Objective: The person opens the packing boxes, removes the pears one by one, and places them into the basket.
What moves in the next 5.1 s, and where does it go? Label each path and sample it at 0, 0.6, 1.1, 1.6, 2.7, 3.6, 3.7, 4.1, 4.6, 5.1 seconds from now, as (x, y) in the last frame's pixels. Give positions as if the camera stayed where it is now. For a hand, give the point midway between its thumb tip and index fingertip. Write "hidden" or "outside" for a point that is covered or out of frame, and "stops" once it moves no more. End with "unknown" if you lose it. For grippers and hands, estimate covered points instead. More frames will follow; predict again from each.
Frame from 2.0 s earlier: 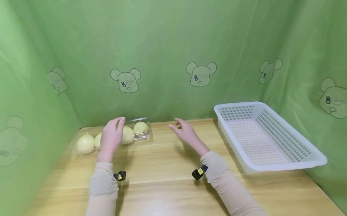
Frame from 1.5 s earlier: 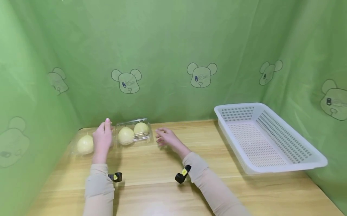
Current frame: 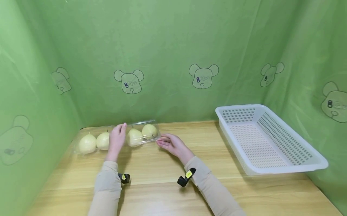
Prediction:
clear plastic clamshell box: (142, 134) (147, 135) (152, 136) (158, 138) (167, 141) (172, 144) stops
pale yellow pear: (149, 132) (154, 133) (160, 134) (166, 137) (174, 140) (180, 142) stops
left hand: (135, 124) (138, 126) (144, 130) (151, 132) (159, 134) (164, 136) (164, 136) (164, 137) (160, 133) (164, 131)
right hand: (170, 135) (174, 137) (180, 137) (183, 138) (191, 143) (198, 147) (199, 146) (199, 146) (199, 144) (201, 138)

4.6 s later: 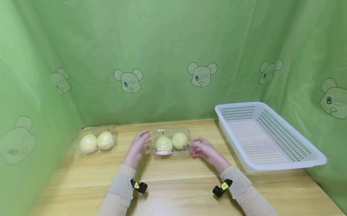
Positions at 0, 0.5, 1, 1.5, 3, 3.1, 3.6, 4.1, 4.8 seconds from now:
left hand: (160, 132) (163, 129) (179, 138) (191, 147) (189, 154) stops
right hand: (199, 142) (200, 136) (198, 131) (197, 132) (196, 137) stops

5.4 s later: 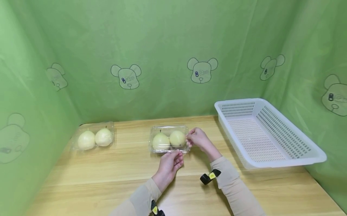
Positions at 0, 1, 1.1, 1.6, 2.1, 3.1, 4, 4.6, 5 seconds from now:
left hand: (188, 150) (191, 151) (190, 151) (187, 150) (183, 152) (175, 152) stops
right hand: (195, 135) (196, 134) (195, 133) (197, 133) (196, 131) (182, 142) (182, 140) stops

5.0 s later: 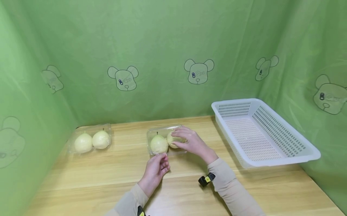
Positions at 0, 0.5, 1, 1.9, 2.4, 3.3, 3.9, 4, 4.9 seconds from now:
left hand: (175, 154) (176, 155) (177, 154) (181, 153) (160, 135) (160, 138) (162, 141) stops
right hand: (181, 139) (184, 132) (186, 130) (191, 123) (192, 122) (193, 124) stops

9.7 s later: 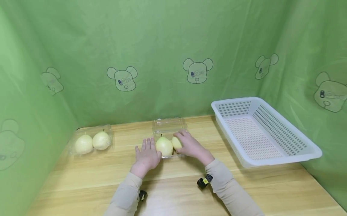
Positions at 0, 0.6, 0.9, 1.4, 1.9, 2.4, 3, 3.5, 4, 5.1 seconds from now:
pale yellow pear: (178, 142) (178, 143) (178, 142) (178, 142) (178, 140) (180, 137) (183, 134) (186, 131) (188, 129) (197, 123)
right hand: (183, 142) (184, 142) (184, 142) (184, 140) (185, 139) (186, 136) (189, 132) (191, 130) (193, 128) (203, 122)

